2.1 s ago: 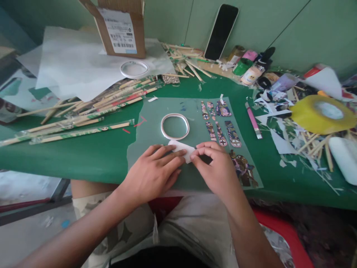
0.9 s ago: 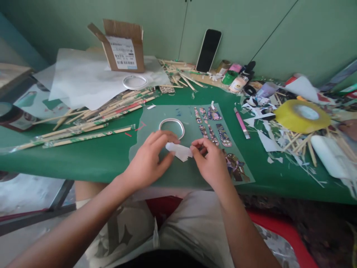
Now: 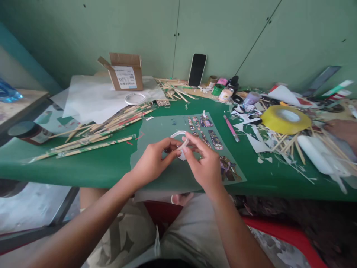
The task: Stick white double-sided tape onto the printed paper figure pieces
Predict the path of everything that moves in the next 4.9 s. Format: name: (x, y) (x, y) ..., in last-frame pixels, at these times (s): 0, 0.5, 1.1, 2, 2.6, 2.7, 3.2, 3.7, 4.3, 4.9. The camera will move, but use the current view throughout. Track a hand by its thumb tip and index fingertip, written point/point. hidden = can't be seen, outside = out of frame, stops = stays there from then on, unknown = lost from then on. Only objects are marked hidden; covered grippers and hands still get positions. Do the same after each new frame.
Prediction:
white double-sided tape roll: (178, 142) (172, 154) (167, 163) (151, 133) stops
small piece of white tape: hidden hidden hidden (196, 142) (188, 158) (190, 161) (189, 150) (186, 150) hidden hidden
left hand: (180, 153)/(181, 147) (179, 167)/(181, 166) (181, 178)/(181, 172) (166, 141)/(170, 137) (186, 158)/(183, 165) (186, 161)/(184, 166) (182, 166)/(185, 157) (181, 166)/(185, 156) (181, 166)/(185, 157) (175, 161)/(181, 148)
right hand: (186, 148)/(183, 133) (187, 157)/(184, 158) (191, 177)/(187, 171) (201, 154)/(197, 140) (202, 152)/(200, 149) (195, 157)/(194, 160) (191, 144)/(191, 149) (188, 147)/(188, 152) (189, 146)/(189, 141) (193, 143)/(190, 141)

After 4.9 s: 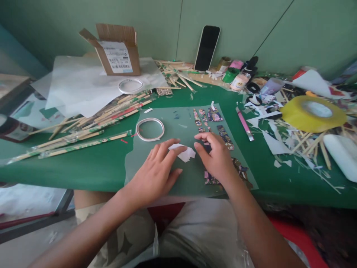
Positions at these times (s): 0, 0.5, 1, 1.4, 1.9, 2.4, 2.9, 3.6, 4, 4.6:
white double-sided tape roll: (150, 130) (163, 135) (160, 146) (159, 148) (150, 139) (149, 132) stops
small piece of white tape: hidden hidden hidden (178, 156) (217, 132) (182, 148) (190, 163) (194, 151) (192, 152) hidden
left hand: (176, 166)/(185, 150) (165, 148)/(160, 148) (172, 160)/(172, 157) (173, 160)/(165, 166) (156, 148)/(157, 152) (190, 151)/(183, 163) (186, 166)/(184, 171) (186, 168)/(191, 155) stops
right hand: (198, 143)/(195, 140) (183, 146)/(175, 137) (184, 155)/(184, 149) (184, 157)/(179, 158) (224, 137)/(216, 136) (199, 164)/(187, 152) (195, 163)/(193, 166) (196, 148)/(195, 154) (195, 151)/(196, 156) (198, 149)/(198, 148)

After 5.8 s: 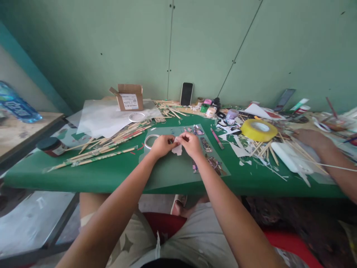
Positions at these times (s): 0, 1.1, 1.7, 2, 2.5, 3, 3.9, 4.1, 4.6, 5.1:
white-backed paper figure piece: (177, 147) (178, 147) (178, 145) (177, 145) (176, 146) (176, 146) (177, 145) (177, 145) (177, 139) (175, 139)
left hand: (180, 142)/(173, 146) (183, 142)/(176, 148) (180, 140)/(176, 146) (179, 140)/(177, 143) (178, 141)/(177, 144) (180, 141)/(176, 145) (180, 140)/(176, 145) (180, 141)/(177, 145) (178, 136)/(175, 138) (181, 139)/(174, 143)
right hand: (177, 137)/(179, 140) (181, 135)/(185, 144) (182, 135)/(182, 143) (186, 135)/(182, 137) (181, 138)/(177, 140) (181, 139)/(179, 143) (182, 138)/(180, 142) (182, 138)/(181, 143) (191, 134)/(188, 135) (178, 140)/(181, 146)

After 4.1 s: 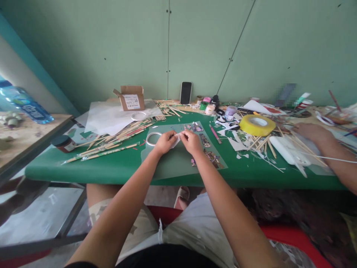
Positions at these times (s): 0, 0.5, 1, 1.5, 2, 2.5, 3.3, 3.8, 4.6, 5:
right hand: (180, 134)/(180, 138) (189, 130)/(186, 131) (177, 135)/(179, 141) (179, 133)/(179, 138) (180, 133)/(177, 135) (180, 134)/(177, 136) stops

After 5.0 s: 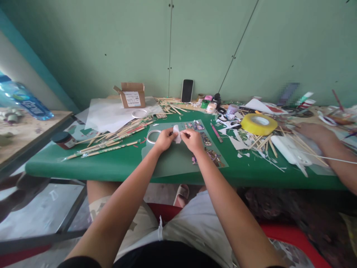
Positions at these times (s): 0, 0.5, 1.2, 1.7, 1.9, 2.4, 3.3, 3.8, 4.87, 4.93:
right hand: (181, 133)/(178, 136) (181, 133)/(180, 136) (188, 129)/(186, 132) (181, 132)/(181, 134) (181, 133)/(180, 134) (181, 133)/(179, 135) (191, 129)/(188, 124) (183, 132)/(182, 129) (182, 131)/(180, 131) (182, 131)/(180, 131)

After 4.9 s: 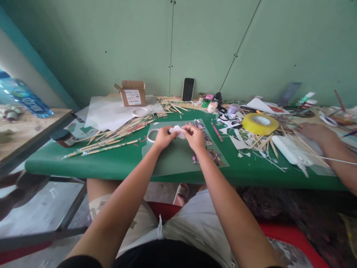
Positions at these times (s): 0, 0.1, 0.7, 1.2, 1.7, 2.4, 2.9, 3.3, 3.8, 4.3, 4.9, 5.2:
right hand: (182, 130)/(181, 129) (182, 130)/(180, 130) (181, 132)/(178, 133) (182, 130)/(179, 131) (182, 131)/(179, 132) (182, 132)/(179, 133) (181, 132)/(178, 133) (182, 133)/(179, 134) (182, 132)/(179, 134) (182, 133)/(180, 135) (182, 133)/(180, 134) (190, 127)/(188, 128)

